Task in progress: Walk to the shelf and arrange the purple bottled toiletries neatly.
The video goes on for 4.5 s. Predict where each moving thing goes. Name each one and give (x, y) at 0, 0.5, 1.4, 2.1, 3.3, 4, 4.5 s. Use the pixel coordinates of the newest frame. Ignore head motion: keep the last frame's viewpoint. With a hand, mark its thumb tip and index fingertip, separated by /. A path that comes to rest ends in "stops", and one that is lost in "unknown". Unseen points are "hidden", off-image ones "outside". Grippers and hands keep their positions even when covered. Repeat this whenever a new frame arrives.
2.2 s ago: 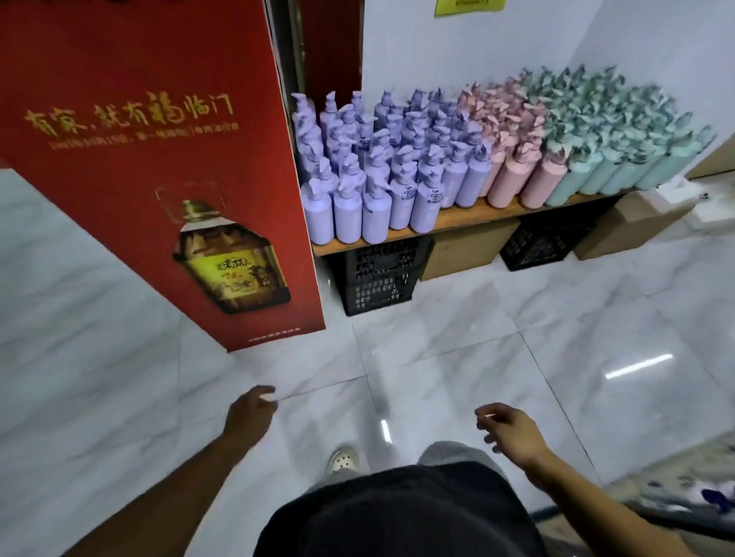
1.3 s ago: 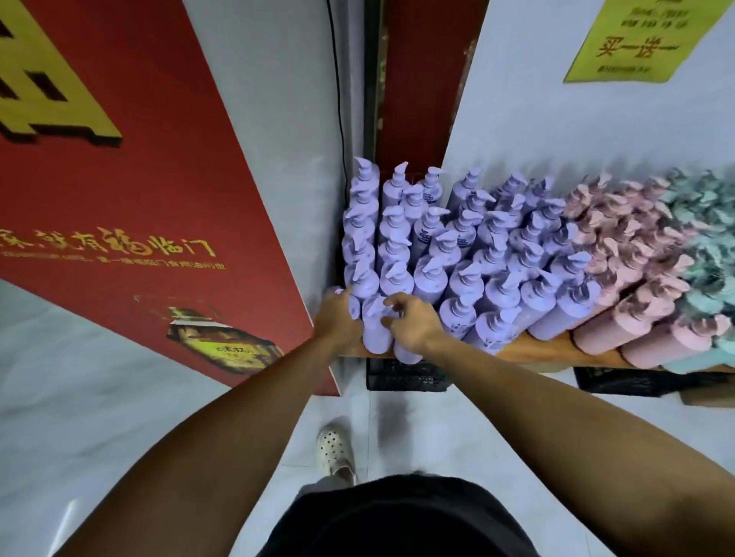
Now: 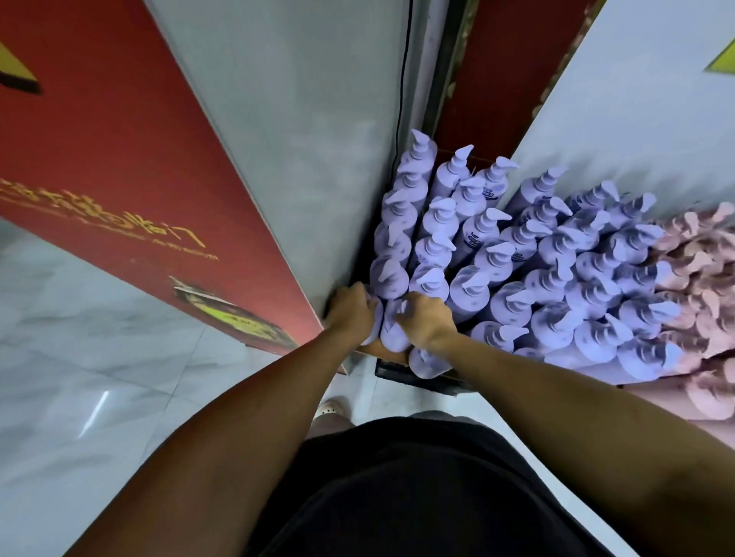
purple pump bottle: (371, 319) (372, 324) (367, 329) (360, 328) (356, 337) (349, 319) (349, 319)
purple pump bottle: (395, 327) (397, 331) (401, 334) (393, 337) (388, 350) (400, 365) (400, 365)
left hand: (374, 296)/(365, 290) (369, 314)/(369, 306) (368, 297)/(362, 287) (360, 301)/(360, 297) (357, 306)/(361, 301) (383, 349)/(387, 333) (449, 340)/(465, 335)
right hand: (395, 306)/(404, 317) (404, 311)/(403, 306) (401, 309)/(399, 300) (397, 315)/(405, 303) (388, 322)/(403, 308) (444, 327)/(445, 320) (493, 338)/(491, 323)

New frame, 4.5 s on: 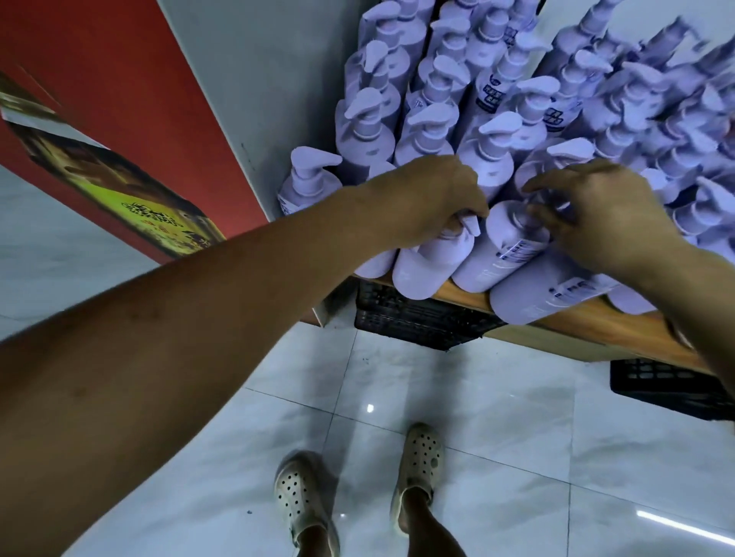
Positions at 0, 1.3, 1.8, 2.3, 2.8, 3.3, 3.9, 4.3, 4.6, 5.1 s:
purple pump bottle: (432, 255) (436, 248) (434, 249) (434, 251) (446, 215) stops
purple pump bottle: (503, 243) (495, 247) (490, 257) (488, 257) (487, 279) stops
purple pump bottle: (549, 286) (549, 286) (549, 286) (549, 286) (549, 286) (573, 291) (559, 286) stops
left hand: (461, 208)/(485, 204) (482, 181)/(452, 180) (483, 185)/(454, 176) (485, 187)/(457, 177) (523, 163)/(507, 138) (662, 265)/(642, 227) (647, 245)/(594, 226) (641, 248)/(608, 220) (641, 247)/(614, 217) (639, 248)/(608, 220)
right hand: (532, 205)/(527, 186) (513, 222)/(510, 195) (510, 233)/(509, 202) (497, 235)/(538, 222) (711, 154)/(680, 166) (676, 269)/(663, 258) (566, 298)/(594, 250) (622, 290)/(635, 249) outside (689, 227)/(715, 225)

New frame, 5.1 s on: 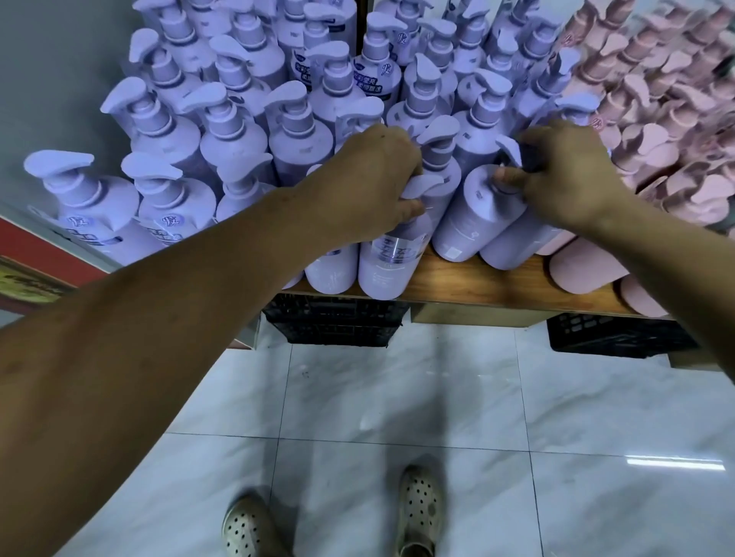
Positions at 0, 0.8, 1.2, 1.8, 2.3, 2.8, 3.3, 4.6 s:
purple pump bottle: (480, 210) (478, 252) (459, 244) (455, 247) (454, 254) (456, 254) stops
right hand: (496, 168)/(520, 162) (529, 220)/(498, 192) (472, 194)/(476, 181) (464, 211)/(457, 189) (458, 229)/(459, 201) (465, 232)/(461, 202) (578, 108)/(564, 106) (550, 157)/(591, 180)

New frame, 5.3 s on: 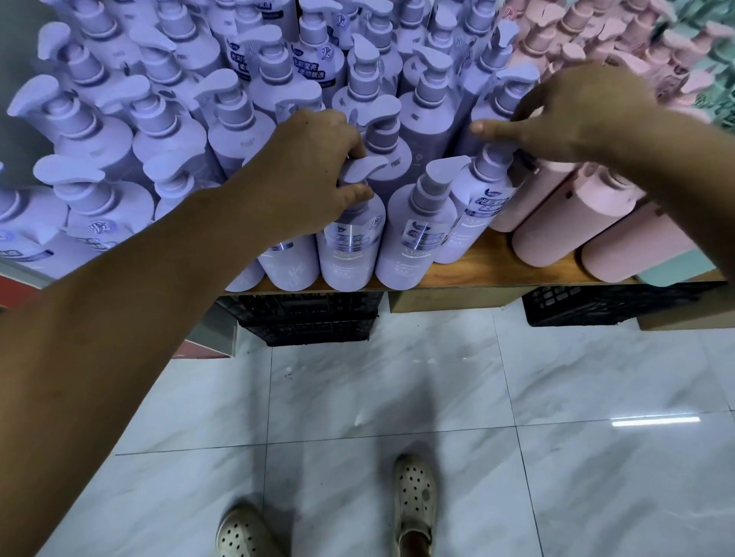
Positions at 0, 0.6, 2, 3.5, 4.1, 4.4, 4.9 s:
purple pump bottle: (350, 241) (352, 240) (352, 241) (329, 237) stops
purple pump bottle: (475, 207) (486, 213) (479, 228) (355, 169) stops
purple pump bottle: (97, 147) (97, 147) (97, 147) (82, 131) (68, 134) (64, 127) (21, 132)
purple pump bottle: (170, 142) (170, 142) (170, 142) (144, 130) (122, 117) (116, 115) (129, 131)
left hand: (376, 180)/(363, 152) (377, 182)/(363, 152) (376, 179)/(361, 148) (43, 104)/(48, 90) (49, 68)/(24, 96) (45, 85)/(28, 105) (34, 93)/outside
right hand: (471, 130)/(515, 131) (514, 182)/(506, 163) (499, 199)/(492, 178) (145, 104)/(115, 91) (106, 73)/(137, 68) (111, 94)/(134, 90) (124, 99)/(145, 96)

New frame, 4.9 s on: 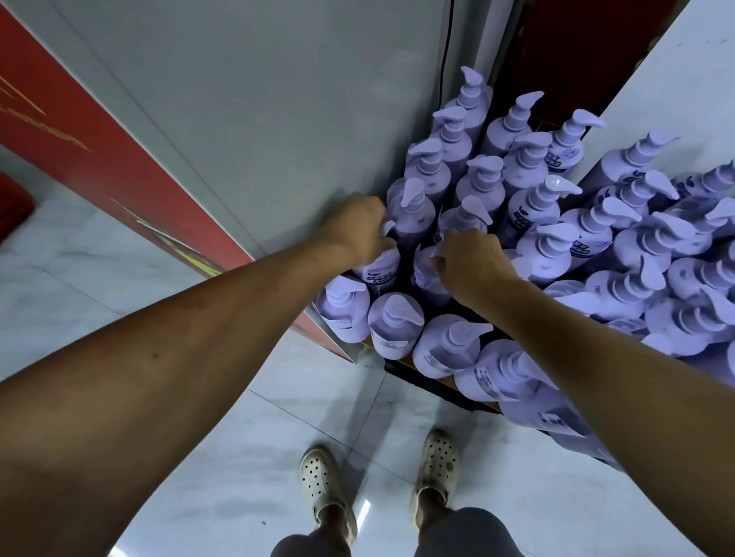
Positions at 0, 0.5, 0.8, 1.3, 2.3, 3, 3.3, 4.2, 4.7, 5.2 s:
purple pump bottle: (378, 264) (370, 262) (371, 260) (373, 259) (371, 260) (375, 259) (370, 246) stops
purple pump bottle: (432, 273) (418, 273) (414, 276) (413, 278) (416, 276) (438, 286) stops
purple pump bottle: (517, 268) (517, 268) (517, 268) (517, 268) (517, 268) (493, 289) (486, 291) (491, 288) (492, 296) (478, 295)
purple pump bottle: (568, 299) (568, 299) (568, 299) (568, 299) (568, 299) (568, 299) (568, 299) (554, 322) stops
left hand: (392, 237)/(369, 231) (383, 240)/(381, 233) (386, 239)/(383, 233) (386, 230)/(383, 230) (378, 237)/(375, 237) (381, 238)/(387, 235) (468, 253)/(479, 239) (501, 279)/(512, 265) (530, 289)/(521, 271) (517, 282)/(505, 270)
right hand: (440, 251)/(448, 244) (440, 259)/(418, 238) (430, 258)/(421, 244) (425, 264)/(421, 253) (414, 267)/(413, 239) (506, 278)/(498, 253) (484, 257)/(501, 263) (554, 298)/(554, 295) (550, 316)/(553, 295) (566, 317)/(551, 303)

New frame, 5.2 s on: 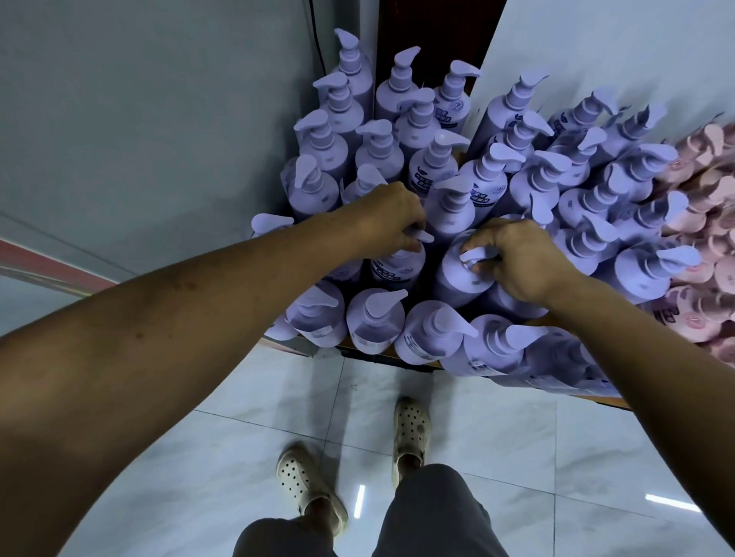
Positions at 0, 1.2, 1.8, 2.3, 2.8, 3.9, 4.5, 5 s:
purple pump bottle: (464, 271) (425, 280) (429, 296) (431, 296) (435, 298) (505, 344) (596, 317) (581, 314)
purple pump bottle: (517, 302) (517, 302) hidden hidden hidden (550, 320) (585, 309) (570, 304)
left hand: (424, 242)/(413, 232) (412, 254)/(401, 242) (409, 254)/(395, 246) (411, 249)/(402, 241) (407, 252)/(400, 247) (486, 266)/(478, 262) (481, 263)/(481, 255) (478, 265)/(479, 260)
right hand: (476, 266)/(460, 255) (454, 249)/(438, 237) (450, 262)/(438, 261) (453, 268)/(448, 252) (453, 268)/(447, 249) (545, 266)/(557, 280) (549, 277)/(509, 265) (523, 282)/(521, 277)

